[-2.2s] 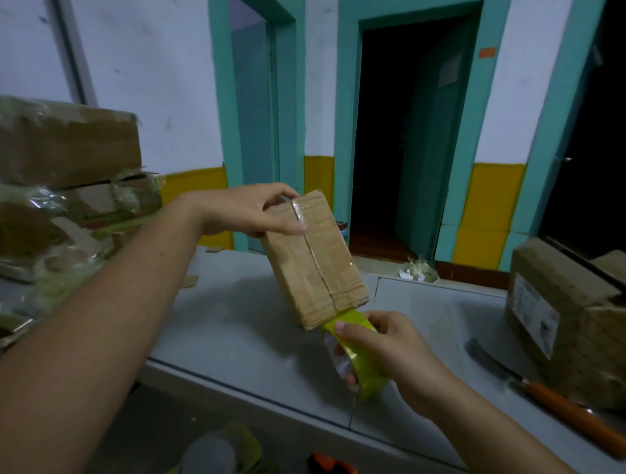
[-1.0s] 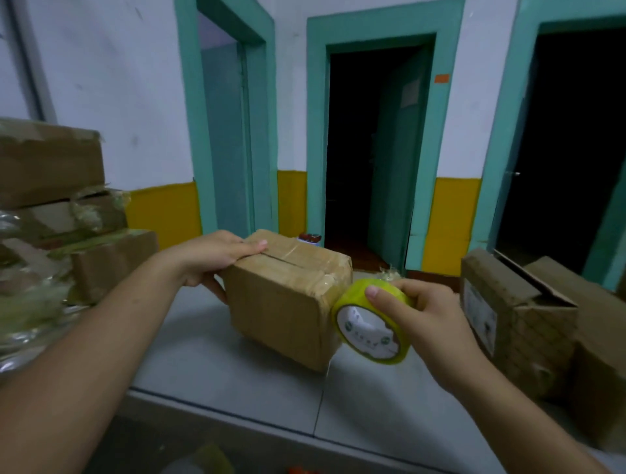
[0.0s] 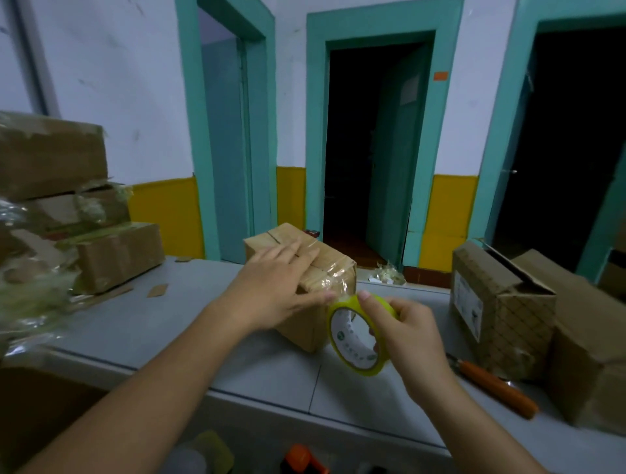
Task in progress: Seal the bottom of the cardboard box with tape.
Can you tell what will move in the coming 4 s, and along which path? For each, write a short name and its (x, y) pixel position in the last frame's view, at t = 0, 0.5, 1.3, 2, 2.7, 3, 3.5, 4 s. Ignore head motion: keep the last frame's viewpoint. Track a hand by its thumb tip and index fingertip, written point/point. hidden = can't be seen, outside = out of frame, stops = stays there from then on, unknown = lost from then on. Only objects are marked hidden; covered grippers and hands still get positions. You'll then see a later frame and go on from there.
small cardboard box: (305, 279) (316, 268) (326, 272) (325, 273) (329, 273) (331, 272) (331, 272) (326, 273)
yellow tape roll: (359, 334) (348, 333) (334, 344) (329, 345) stops
curved knife with wooden handle: (474, 376) (474, 376) (463, 365) (425, 328) (364, 304) (370, 303) (369, 308) (388, 307)
left hand: (337, 295)/(316, 243) (330, 278)/(333, 257) (350, 321)/(336, 259) (344, 328)/(334, 261) (345, 328)/(340, 263) (347, 333)/(342, 263) (348, 342)/(344, 264) (346, 346)/(338, 259)
right hand: (361, 290)/(364, 324) (349, 326)/(341, 320) (459, 373)/(443, 341) (434, 342)/(422, 319) (369, 314)/(362, 297) (377, 314)/(369, 295) (372, 319)/(367, 301) (395, 319)/(389, 304)

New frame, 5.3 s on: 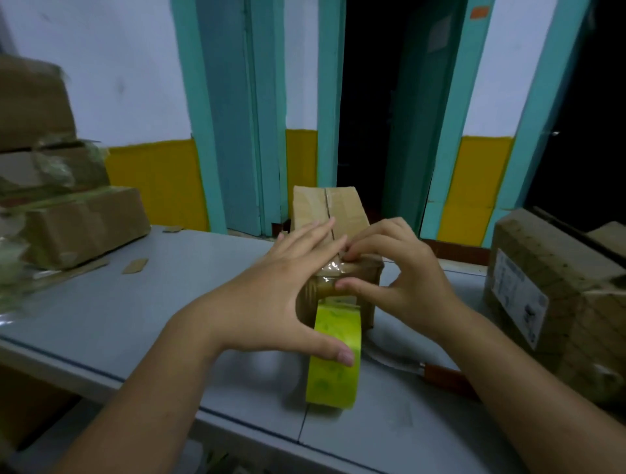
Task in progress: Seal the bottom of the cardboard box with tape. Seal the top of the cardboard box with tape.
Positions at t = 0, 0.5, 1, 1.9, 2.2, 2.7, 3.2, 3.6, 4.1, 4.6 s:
small cardboard box: (335, 249) (336, 240) (337, 237) (334, 241) (315, 243) (311, 247) stops
yellow tape roll: (335, 354) (339, 355) (339, 353) (342, 343) (339, 344) (335, 334) (255, 351) (216, 300) (189, 258) (197, 267)
left hand: (357, 359)/(352, 227) (360, 367)/(351, 221) (362, 365)/(350, 217) (361, 352)/(350, 211) (354, 313)/(328, 209) (314, 318)/(295, 307) (281, 322)/(246, 370) (257, 255)/(188, 296) (254, 215)/(185, 219) (261, 224)/(198, 229)
right hand: (339, 284)/(346, 257) (330, 276)/(333, 257) (329, 276)/(331, 250) (342, 290)/(338, 294) (346, 282)/(342, 287) (351, 273)/(347, 280) (377, 235)/(368, 253) (372, 224)/(364, 253) (392, 210)/(383, 229) (385, 220)/(379, 237)

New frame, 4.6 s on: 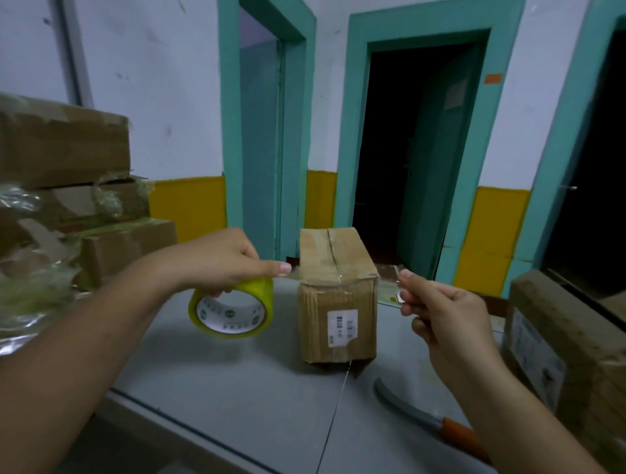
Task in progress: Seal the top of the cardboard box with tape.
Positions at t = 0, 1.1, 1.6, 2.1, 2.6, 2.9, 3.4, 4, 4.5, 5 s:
small cardboard box: (337, 295) (337, 295) (327, 292) (326, 288) (325, 291) (329, 291) (333, 290) (328, 287) (319, 279) (329, 281)
yellow tape roll: (231, 305) (265, 337) (284, 344) (301, 349) (300, 349) (301, 358) (295, 356) (291, 361) (287, 360) (242, 332)
curved knife with wooden handle: (446, 429) (446, 429) (446, 429) (449, 434) (450, 393) (379, 377) (358, 377) (384, 414) stops
left hand: (290, 269)/(234, 270) (288, 297)/(259, 318) (317, 297)/(285, 324) (325, 323)/(304, 334) (315, 319)/(330, 274) (322, 340)/(336, 278) (313, 331)/(332, 277) (308, 329)/(333, 279) (302, 322)/(327, 277) (276, 358)/(291, 281)
right hand: (403, 274)/(397, 289) (395, 295)/(388, 284) (367, 310)/(378, 280) (461, 469)/(453, 421) (473, 416)/(461, 403) (395, 398)/(387, 379) (368, 386)/(370, 384) (346, 324)/(353, 314) (321, 332)/(323, 298) (342, 327)/(334, 273)

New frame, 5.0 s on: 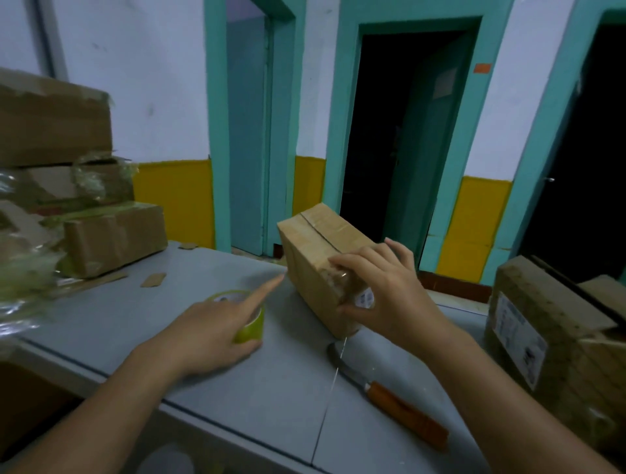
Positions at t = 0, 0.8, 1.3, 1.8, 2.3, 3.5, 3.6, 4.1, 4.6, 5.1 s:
small cardboard box: (325, 266) (377, 263) (377, 274) (385, 268) (378, 267) (379, 267) (378, 267) (378, 270) (380, 270) (385, 256)
left hand: (273, 341)/(288, 266) (373, 259)/(381, 246) (364, 273)/(377, 256) (347, 255)/(354, 241) (348, 254)/(350, 250) (346, 251)/(349, 242) (345, 251)/(349, 246) (346, 250)/(347, 250) (357, 254)/(360, 245) (349, 234)/(363, 247)
right hand: (338, 311)/(330, 258) (409, 254)/(404, 246) (401, 279)/(395, 263) (416, 269)/(423, 254) (414, 269)/(417, 243) (415, 267)/(411, 268) (413, 268)/(408, 270) (409, 272)/(417, 267) (398, 279)/(410, 254) (398, 279)/(409, 263)

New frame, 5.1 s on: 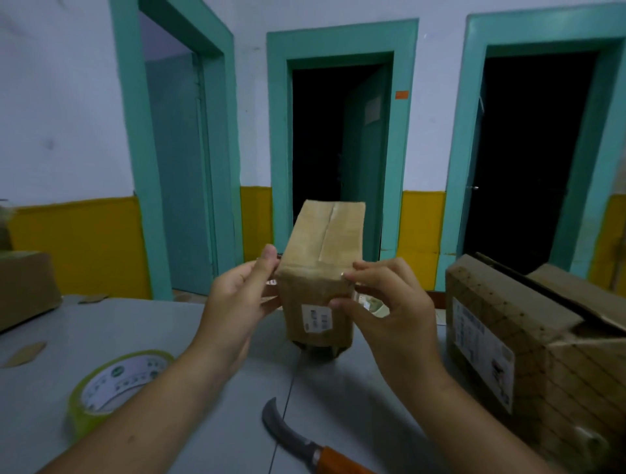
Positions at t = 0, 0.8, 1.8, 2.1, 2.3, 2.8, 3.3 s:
small cardboard box: (321, 276) (320, 303) (318, 310) (325, 301) stops
yellow tape roll: (123, 389) (123, 389) (130, 413) (130, 412) (146, 399) (149, 390) (181, 426)
left hand: (272, 254)/(294, 267) (310, 349)/(299, 287) (188, 404)/(168, 361) (146, 451)/(142, 423) (158, 461)/(163, 422) (176, 447)/(180, 401) outside/(186, 448)
right hand: (336, 301)/(346, 280) (336, 346)/(350, 283) (260, 347)/(280, 285) (197, 407)/(209, 351) (185, 411)/(203, 323) (209, 375)/(205, 345) (181, 470)/(196, 319)

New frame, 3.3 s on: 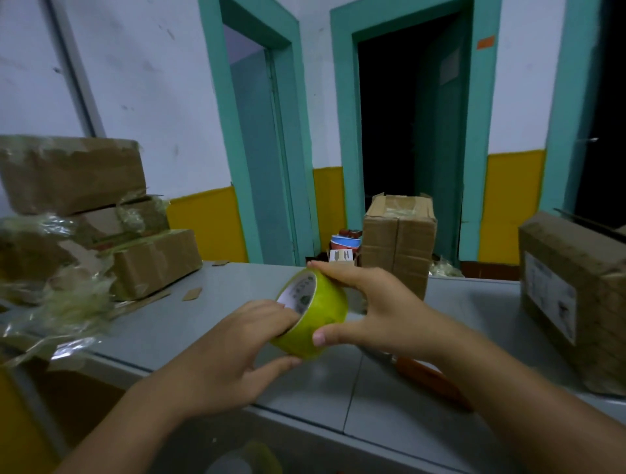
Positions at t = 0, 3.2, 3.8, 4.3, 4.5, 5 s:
yellow tape roll: (309, 313) (370, 235) (354, 239) (363, 249) stops
left hand: (304, 358)/(309, 333) (395, 261)/(381, 238) (392, 257)/(386, 251) (399, 272)/(386, 267) (396, 266)/(387, 263) (393, 264)/(385, 264)
right hand: (311, 335)/(307, 258) (384, 257)/(363, 227) (386, 244)/(385, 237) (393, 242)/(391, 247) (395, 239)/(391, 236) (387, 245)/(386, 244)

